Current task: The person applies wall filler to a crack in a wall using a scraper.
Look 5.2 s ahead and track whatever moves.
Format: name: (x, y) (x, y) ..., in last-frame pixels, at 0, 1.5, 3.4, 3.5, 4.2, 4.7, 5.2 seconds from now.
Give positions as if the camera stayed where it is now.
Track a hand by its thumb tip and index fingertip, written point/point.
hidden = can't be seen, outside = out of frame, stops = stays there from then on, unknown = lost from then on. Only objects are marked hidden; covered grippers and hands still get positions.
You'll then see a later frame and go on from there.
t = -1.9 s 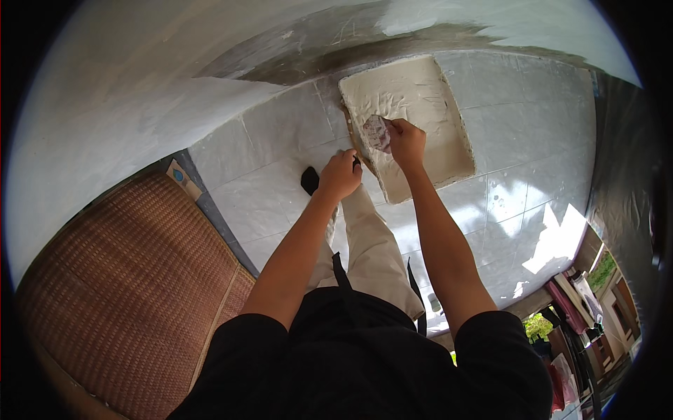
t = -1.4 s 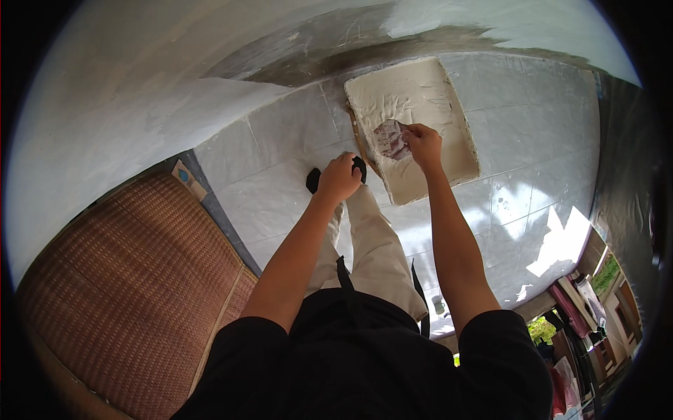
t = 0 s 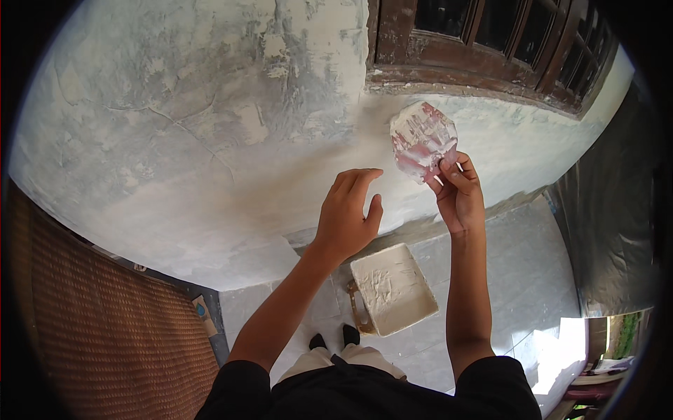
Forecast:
left hand: (374, 199)/(379, 175) outside unknown
right hand: (442, 167)/(446, 157) outside unknown

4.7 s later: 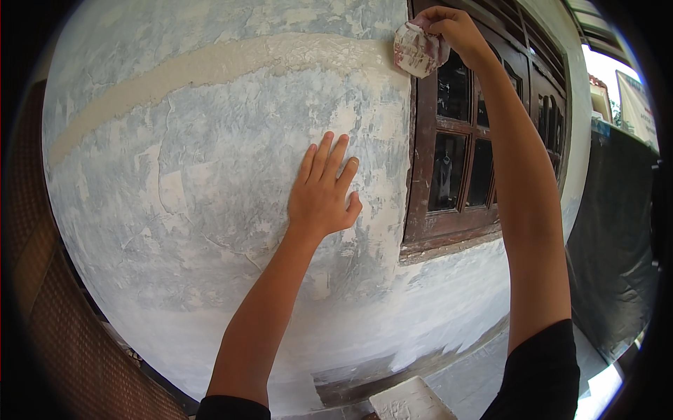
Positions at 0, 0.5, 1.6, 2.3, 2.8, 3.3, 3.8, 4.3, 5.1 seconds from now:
filler-smeared pink scraper: (421, 48) (408, 50) (417, 28) (426, 58) (432, 44) (434, 45) (425, 55) (419, 57) (424, 37)
right hand: (427, 30)/(414, 24) (416, 30)/(406, 26) (423, 15)/(415, 13) (434, 35)/(423, 29) (439, 30)/(427, 23) (442, 27)/(429, 22) (432, 29)/(421, 25) (424, 32)/(413, 28) (433, 16)/(424, 11)

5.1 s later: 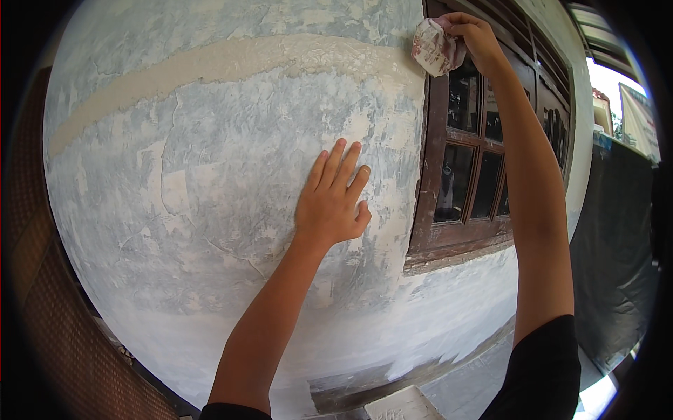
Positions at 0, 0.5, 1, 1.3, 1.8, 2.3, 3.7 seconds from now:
filler-smeared pink scraper: (439, 47) (440, 51) (462, 47) (471, 100) (439, 275) (413, 379) outside
right hand: (448, 28)/(439, 22) (451, 30)/(443, 25) (476, 35)/(471, 27) (482, 79)/(474, 72) (455, 262)/(450, 254) (421, 372)/(423, 369) outside

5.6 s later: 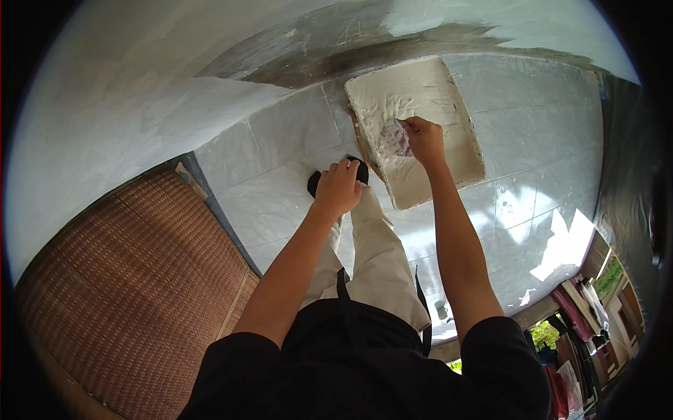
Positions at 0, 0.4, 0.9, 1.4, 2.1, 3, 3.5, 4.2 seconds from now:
filler-smeared pink scraper: (396, 138) (409, 141) (423, 125) (547, 27) hidden hidden hidden hidden
left hand: (354, 184)/(355, 162) (351, 183)/(351, 161) (354, 171)/(355, 146) (332, 11)/outside unknown
right hand: (407, 123)/(405, 119) (422, 135)/(422, 130) (442, 128)/(443, 122) (577, 76)/(582, 67) unknown

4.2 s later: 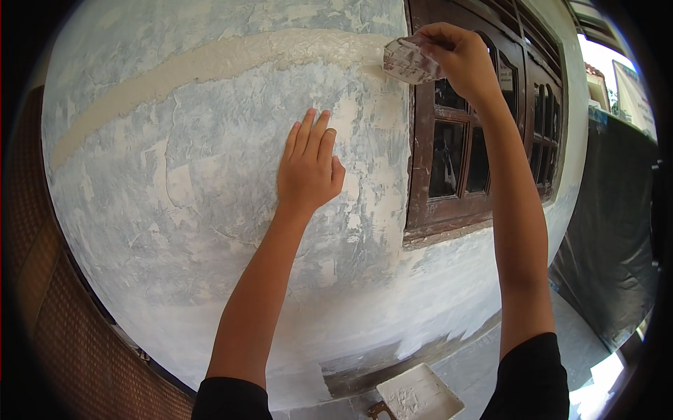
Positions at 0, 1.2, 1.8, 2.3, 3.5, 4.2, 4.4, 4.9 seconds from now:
filler-smeared pink scraper: (412, 60) (387, 47) (394, 46) (391, 46) (400, 44) (375, 87) (361, 90) (348, 98)
right hand: (430, 43)/(423, 32) (389, 23)/(383, 21) (400, 19)/(392, 13) (395, 25)/(388, 22) (401, 21)/(393, 17) (380, 116)/(381, 113) (358, 124)/(361, 124) (339, 137)/(342, 134)

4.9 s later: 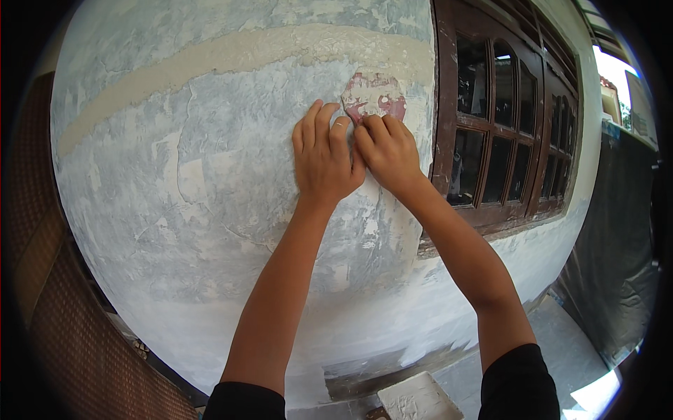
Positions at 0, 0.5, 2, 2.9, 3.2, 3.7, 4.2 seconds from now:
filler-smeared pink scraper: (373, 100) (390, 115) (445, 68) (437, 62) (441, 69) (450, 82) (433, 73)
right hand: (361, 139)/(365, 136) (393, 150)/(393, 143) (469, 61)/(467, 52) (447, 41)/(439, 37) (457, 53)/(450, 50) (465, 68)/(456, 63) (454, 60)/(445, 56)

